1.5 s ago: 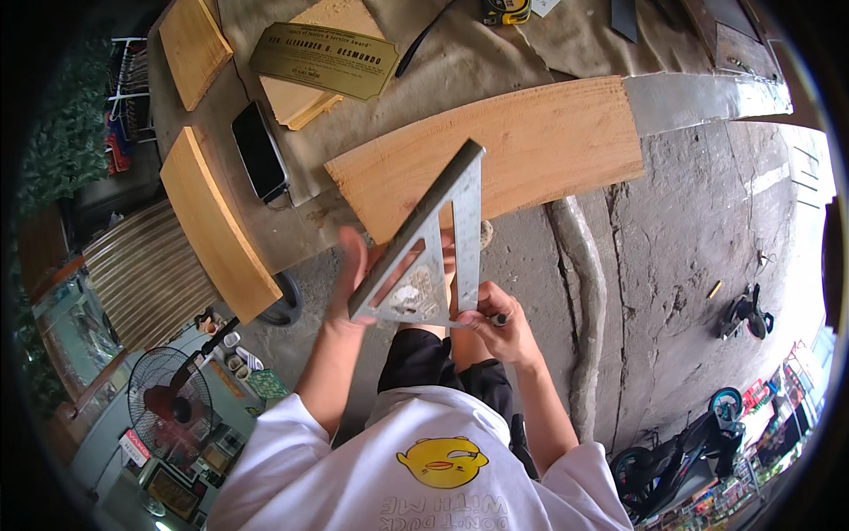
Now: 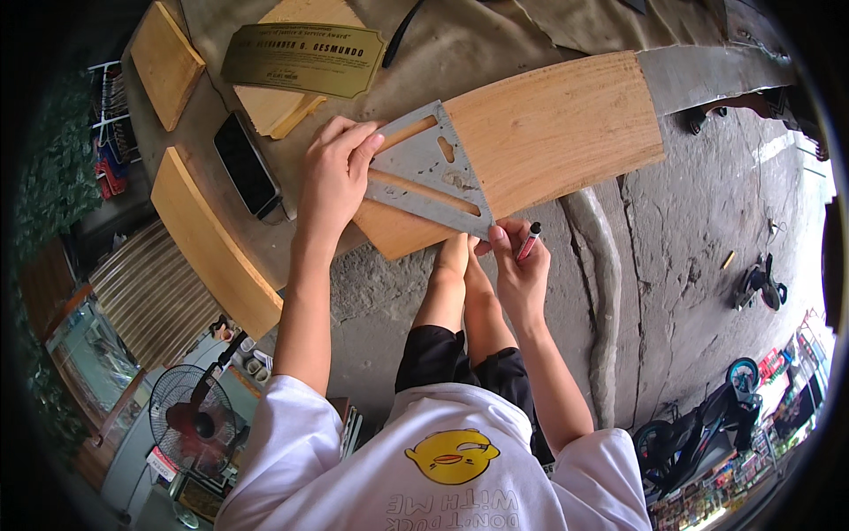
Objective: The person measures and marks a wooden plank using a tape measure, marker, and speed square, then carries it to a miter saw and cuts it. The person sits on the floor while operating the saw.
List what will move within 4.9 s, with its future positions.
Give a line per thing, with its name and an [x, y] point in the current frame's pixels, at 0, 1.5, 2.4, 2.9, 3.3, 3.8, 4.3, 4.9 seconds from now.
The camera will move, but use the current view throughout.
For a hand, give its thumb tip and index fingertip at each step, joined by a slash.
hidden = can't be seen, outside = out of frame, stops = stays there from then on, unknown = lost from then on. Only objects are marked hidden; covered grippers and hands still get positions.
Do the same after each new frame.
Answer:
metal speed square: [424, 173] [429, 182] [449, 173] [460, 161] [468, 142] [453, 157] [431, 167] [429, 166]
white marker pen: [528, 243] [528, 262] [548, 255] [565, 239] [578, 229] [623, 81] outside [621, 53]
clear marker cap: hidden hidden hidden hidden hidden hidden outside [466, 23]
left hand: [379, 134]/[378, 127] [458, 206]/[434, 133] [463, 240]/[461, 150] [474, 239]/[467, 150] [482, 225]/[465, 147] [469, 228]/[466, 152] [457, 231]/[458, 155] [455, 234]/[458, 155]
right hand: [495, 226]/[489, 232] [499, 239]/[493, 241] [513, 233]/[509, 236] [532, 224]/[530, 224] [549, 214]/[549, 215] [607, 115]/[600, 100] [501, 11]/[495, 5] [573, 42]/[580, 40]

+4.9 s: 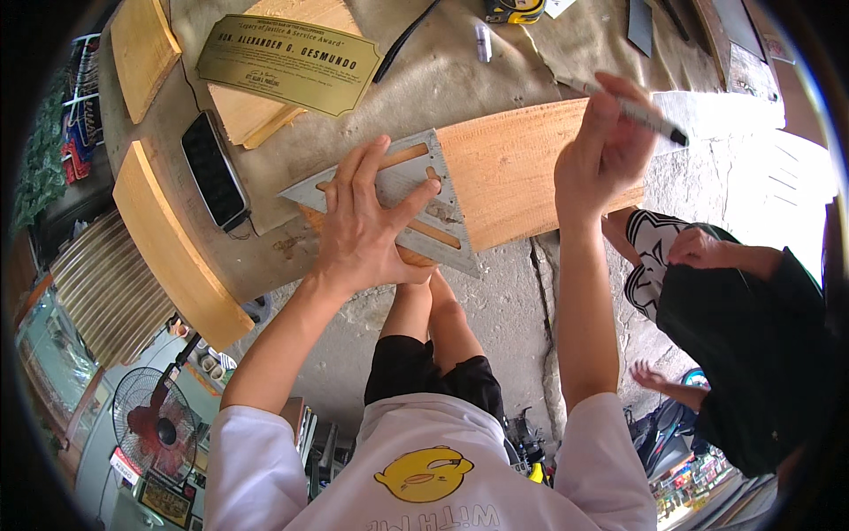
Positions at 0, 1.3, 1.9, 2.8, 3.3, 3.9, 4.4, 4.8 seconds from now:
metal speed square: [409, 190] [410, 192] [410, 190] [406, 193] [418, 205] [420, 196] [606, 32] [625, 36]
white marker pen: [630, 110] [497, 206] [511, 276] [542, 304] [493, 288] [523, 296] [653, 379] [670, 362]
left hand: [427, 259]/[442, 185] [426, 255]/[439, 187] [432, 253]/[440, 179] [428, 256]/[438, 178] [411, 211]/[395, 147] [361, 144]/[355, 135] outside [582, 8]/outside
right hand: [584, 90]/[592, 90] [471, 202]/[478, 178] [489, 272]/[495, 250] [519, 304]/[525, 292] [459, 283]/[481, 283] [492, 284]/[520, 291] [658, 378]/[667, 366] [676, 355]/[685, 340]

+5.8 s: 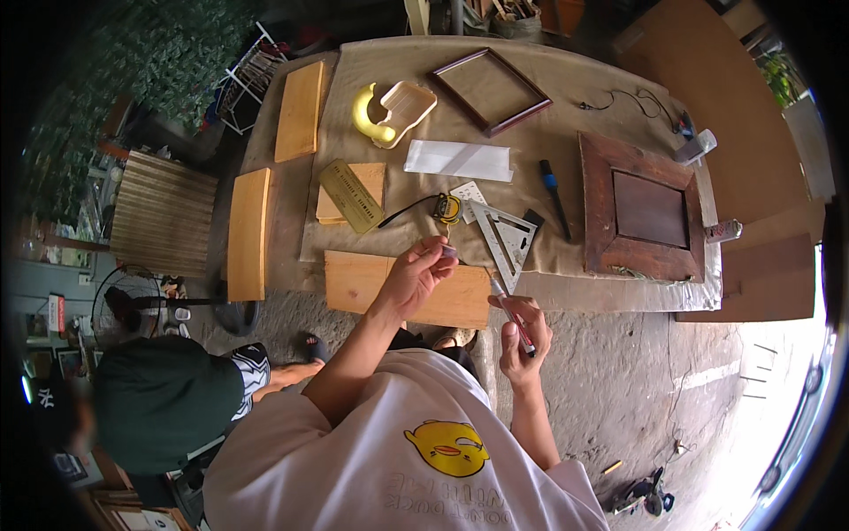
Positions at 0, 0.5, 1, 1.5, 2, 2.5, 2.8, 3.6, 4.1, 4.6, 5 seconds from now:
long wooden plank with a knot: [431, 300] [431, 300] [431, 300] [431, 300] [431, 300] [411, 288] [405, 293] [328, 276] [329, 276] [301, 272] [288, 276]
white marker pen: [515, 319] [504, 314] [494, 355] [483, 359] [493, 231] [493, 247] stops
clear marker cap: [448, 252] [459, 271] [461, 335] hidden hidden hidden hidden hidden hidden hidden hidden
left hand: [434, 248]/[441, 240] [444, 266]/[453, 258] [474, 310]/[468, 322] [464, 310]/[463, 325] [367, 308]/[371, 314] [368, 298]/[376, 302] [362, 304]/[371, 303] [261, 258]/[293, 242] [264, 264]/[291, 243] [259, 260]/[277, 240] [257, 268]/[275, 249]
right hand: [507, 321]/[507, 302] [500, 312]/[495, 303] [476, 348]/[473, 341] [464, 349]/[463, 343] [491, 262]/[490, 231] [490, 311]/[499, 306] [480, 311]/[486, 307] [417, 338]/[422, 328] [413, 346]/[423, 332] [357, 330]/[347, 307] [327, 364]/[322, 329]

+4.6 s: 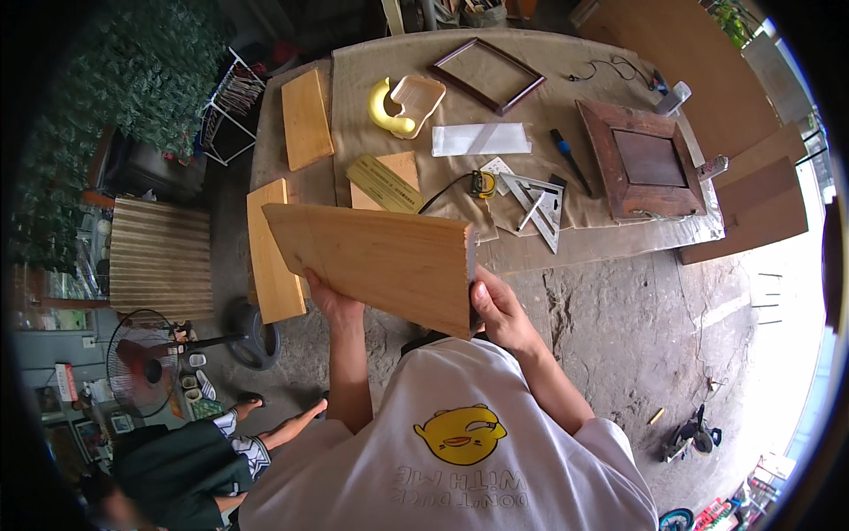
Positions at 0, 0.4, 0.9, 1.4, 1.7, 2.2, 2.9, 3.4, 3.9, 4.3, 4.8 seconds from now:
long wooden plank with a knot: [371, 259] [363, 271] [364, 282] [371, 286] [384, 286] [411, 267] [439, 292] [410, 306] [360, 293] [386, 287] [409, 296]
left hand: [302, 266]/[320, 240] [299, 277]/[316, 252] [304, 273]/[318, 249] [310, 269]/[323, 248] [315, 269]/[331, 248] [315, 263]/[332, 243] [314, 261]/[338, 238] [304, 271]/[322, 249] [320, 299]/[329, 268] [337, 293]/[350, 261] [336, 296]/[374, 261]
right hand: [476, 287]/[446, 274] [450, 331]/[429, 301] [448, 366]/[431, 321] [441, 380]/[426, 330] [449, 379]/[435, 333] [458, 353]/[452, 320] [502, 335]/[494, 341] [544, 288]/[526, 297] [557, 276]/[532, 266] [575, 290]/[549, 277] [574, 301]/[553, 286]

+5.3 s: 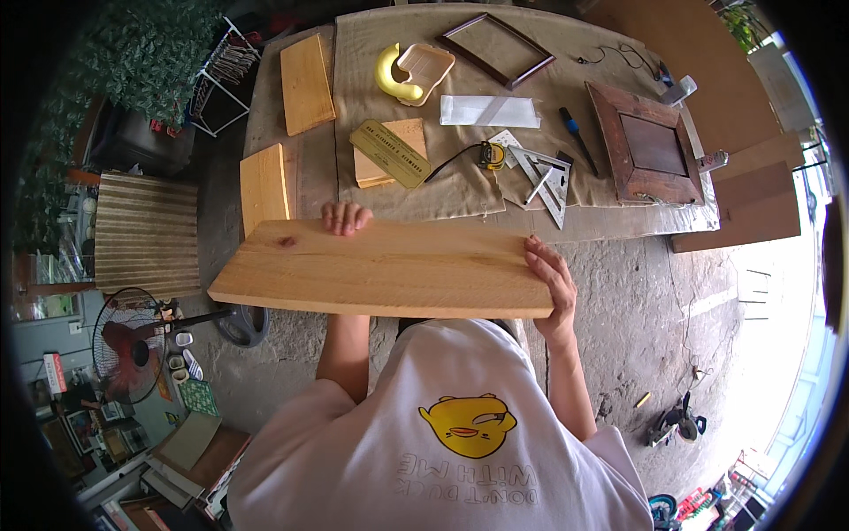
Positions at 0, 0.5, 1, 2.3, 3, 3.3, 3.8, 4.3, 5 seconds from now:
long wooden plank with a knot: [398, 268] [360, 271] [346, 279] [479, 251] [489, 220] [490, 221] [463, 225] [362, 229] [379, 232]
left hand: [315, 215]/[324, 227] [271, 224]/[281, 236] [249, 236]/[279, 255] [419, 266]/[427, 254] [461, 258]/[447, 238] [468, 250]/[454, 232] [421, 247]/[426, 231] [311, 243]/[335, 219] [318, 240]/[343, 218]
right hand: [523, 282]/[528, 253] [499, 287]/[516, 248] [498, 285]/[512, 249] [578, 254]/[561, 256] [586, 225]/[566, 224] [593, 242]/[573, 238] [570, 249]/[554, 244] [545, 252]/[535, 251] [592, 354]/[534, 347]

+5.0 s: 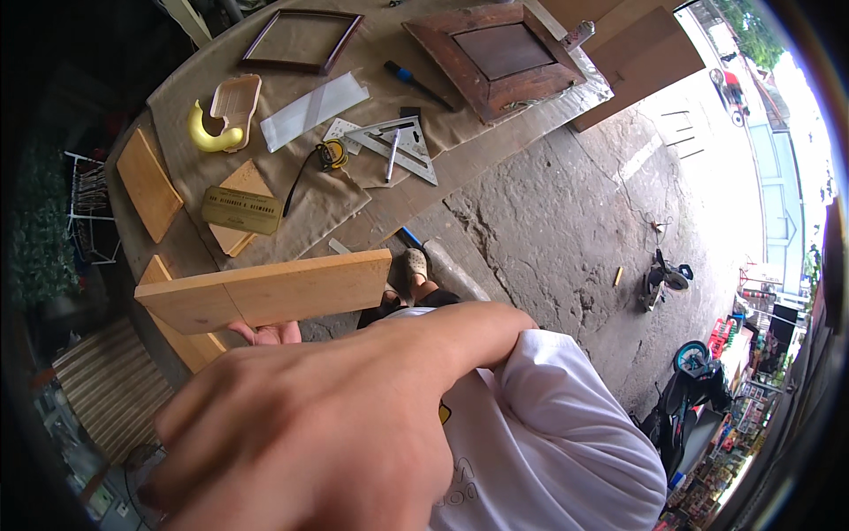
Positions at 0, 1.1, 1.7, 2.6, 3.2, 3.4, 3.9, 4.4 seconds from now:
long wooden plank with a knot: [268, 292] [454, 173] [617, 160] [615, 231] [633, 225] [636, 220] [644, 222] [632, 221]
left hand: [223, 333]/[232, 298] [389, 199]/[403, 172] [615, 162]/[608, 156] [461, 142]/[457, 142] [485, 160]/[474, 161] [492, 180]/[484, 182] [494, 185]/[484, 187] [482, 190]/[476, 191]
right hand: outside [556, 182]/[550, 157] [635, 184]/[623, 190] [654, 224]/[659, 236] [667, 208]/[680, 216] [670, 205]/[684, 214] [671, 205]/[685, 217] [660, 206]/[674, 221]

